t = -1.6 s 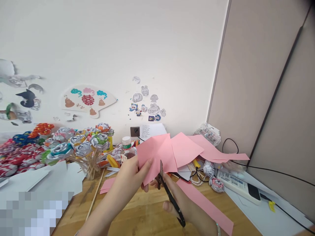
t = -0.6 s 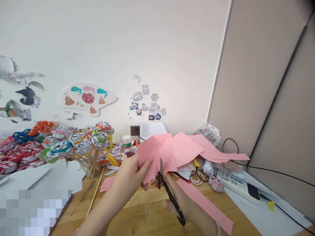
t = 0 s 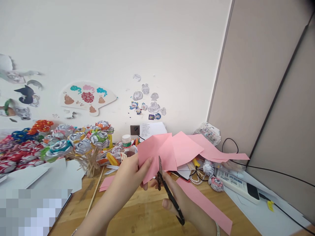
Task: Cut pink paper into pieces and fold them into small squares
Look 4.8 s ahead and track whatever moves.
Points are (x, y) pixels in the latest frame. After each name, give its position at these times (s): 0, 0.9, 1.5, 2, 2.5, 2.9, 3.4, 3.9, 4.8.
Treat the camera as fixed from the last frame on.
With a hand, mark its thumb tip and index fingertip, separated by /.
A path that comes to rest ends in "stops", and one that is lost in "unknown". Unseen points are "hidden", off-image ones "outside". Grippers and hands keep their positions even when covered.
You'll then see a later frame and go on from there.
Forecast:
black scissors: (167, 189) (164, 185) (163, 184) (163, 183) (162, 183) (163, 183) (163, 183) (164, 182) (165, 180)
small pink paper pieces: (153, 156) (150, 155) (149, 155) (147, 155) (145, 155) (146, 155) (145, 155) (147, 156) (150, 158)
left hand: (155, 159)/(150, 174) (153, 157)/(148, 172) (153, 156)/(147, 172) (152, 155)/(147, 171) (151, 155)/(146, 169) (152, 155)/(147, 169) (152, 155)/(148, 167) (153, 156)/(150, 169) (157, 157)/(153, 169)
right hand: (164, 204)/(156, 174) (161, 199)/(155, 180) (158, 202)/(157, 189) (157, 200)/(158, 191) (158, 200)/(157, 189) (158, 199)/(157, 189) (158, 197)/(158, 191) (159, 192)/(159, 187) (160, 188)/(160, 185)

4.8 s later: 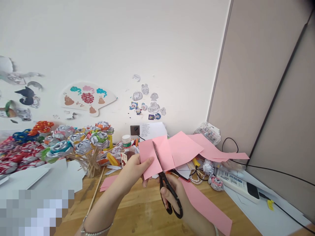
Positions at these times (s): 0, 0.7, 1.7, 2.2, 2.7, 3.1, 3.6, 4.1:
black scissors: (164, 180) (164, 178) (165, 178) (164, 178) (158, 182) stops
small pink paper pieces: (149, 158) (149, 158) (150, 159) (150, 158) (144, 167) stops
left hand: (156, 157)/(152, 169) (156, 157)/(153, 168) (158, 159)/(153, 169) (157, 158)/(152, 168) (152, 167)/(149, 174) (151, 167)/(146, 177) stops
right hand: (160, 188)/(160, 185) (159, 186)/(159, 184) (159, 184)/(161, 185) (160, 182)/(161, 186) (154, 186)/(156, 193) (153, 188)/(155, 192) (154, 186)/(155, 192) (155, 185)/(155, 192)

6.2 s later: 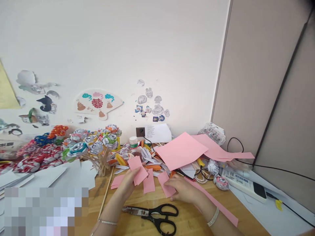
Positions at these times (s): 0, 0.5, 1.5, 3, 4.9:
small pink paper pieces: (138, 170) (141, 171) (148, 174) (138, 171) (149, 182)
left hand: (142, 167)/(145, 163) (146, 176)/(146, 173) (157, 169)/(159, 169) (133, 174)/(133, 174) (147, 185)/(146, 183)
right hand: (170, 202)/(163, 188) (167, 194)/(164, 178) (165, 177)/(164, 178) (168, 174)/(166, 173) (165, 187)/(163, 174)

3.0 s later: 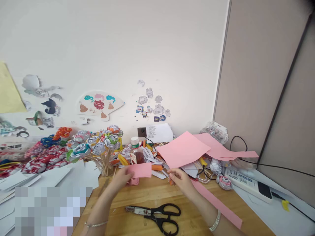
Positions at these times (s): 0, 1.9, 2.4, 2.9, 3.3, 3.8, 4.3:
small pink paper pieces: (140, 171) (151, 182) (157, 187) (158, 186) (156, 189) (158, 189) (159, 191)
stack of pink paper rectangles: (133, 181) (133, 181) (133, 181) (134, 185) (134, 188) (157, 176) hidden
left hand: (135, 174)/(135, 174) (149, 184)/(148, 183) (148, 190)/(146, 188) (141, 183)/(141, 178) (132, 194)/(129, 186) (153, 175)/(155, 183) (159, 181)/(158, 192)
right hand: (169, 174)/(168, 173) (167, 186)/(164, 174) (167, 190)/(161, 182) (169, 186)/(163, 185) (169, 187)/(163, 187) (169, 188)/(164, 171) (167, 188)/(162, 175)

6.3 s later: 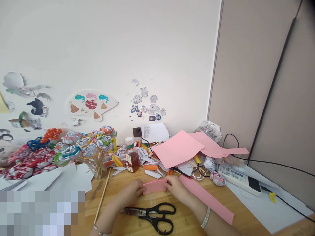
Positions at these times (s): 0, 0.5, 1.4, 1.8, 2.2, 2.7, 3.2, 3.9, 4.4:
large pink paper sheet: (178, 149) (178, 149) (178, 149) (178, 148) (179, 147) (158, 166) (158, 163) (156, 162) (155, 163)
small pink paper pieces: (155, 186) (130, 179) (127, 180) (133, 177) (117, 185) stops
left hand: (144, 188)/(142, 194) (126, 179)/(121, 184) (118, 179)/(118, 180) (130, 175)/(130, 178) (135, 176)/(136, 179) (146, 171)/(148, 173) (138, 170)/(138, 172) (139, 172)/(137, 168) (137, 170)/(137, 169)
right hand: (166, 185)/(164, 188) (161, 183)/(161, 180) (177, 167)/(174, 164) (177, 164)/(176, 167) (178, 161)/(176, 166) (161, 184)/(157, 185) (184, 155)/(185, 150) (182, 158)/(179, 154) (177, 162)/(175, 158)

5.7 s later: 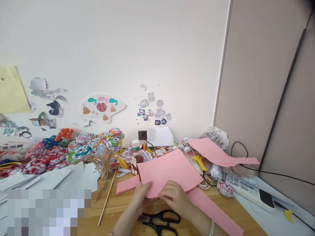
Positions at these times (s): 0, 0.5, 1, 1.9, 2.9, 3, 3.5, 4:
black scissors: (153, 220) (153, 220) (153, 220) (153, 220) (125, 214) (131, 207) (124, 215) (124, 215)
large pink paper sheet: (168, 173) (168, 175) (170, 173) (173, 172) (175, 189) (177, 200) (183, 205) (179, 211)
left hand: (153, 181)/(154, 177) (144, 176)/(145, 173) (147, 170)/(148, 164) (157, 182)/(151, 170) (148, 199)/(149, 194) (142, 197)/(139, 193) outside/(175, 215) outside/(183, 225)
right hand: (160, 196)/(157, 199) (171, 178)/(174, 181) (178, 170)/(179, 173) (184, 166)/(184, 168) (187, 181)/(186, 181) (188, 191)/(189, 192) (180, 199)/(183, 201) (176, 197)/(171, 196)

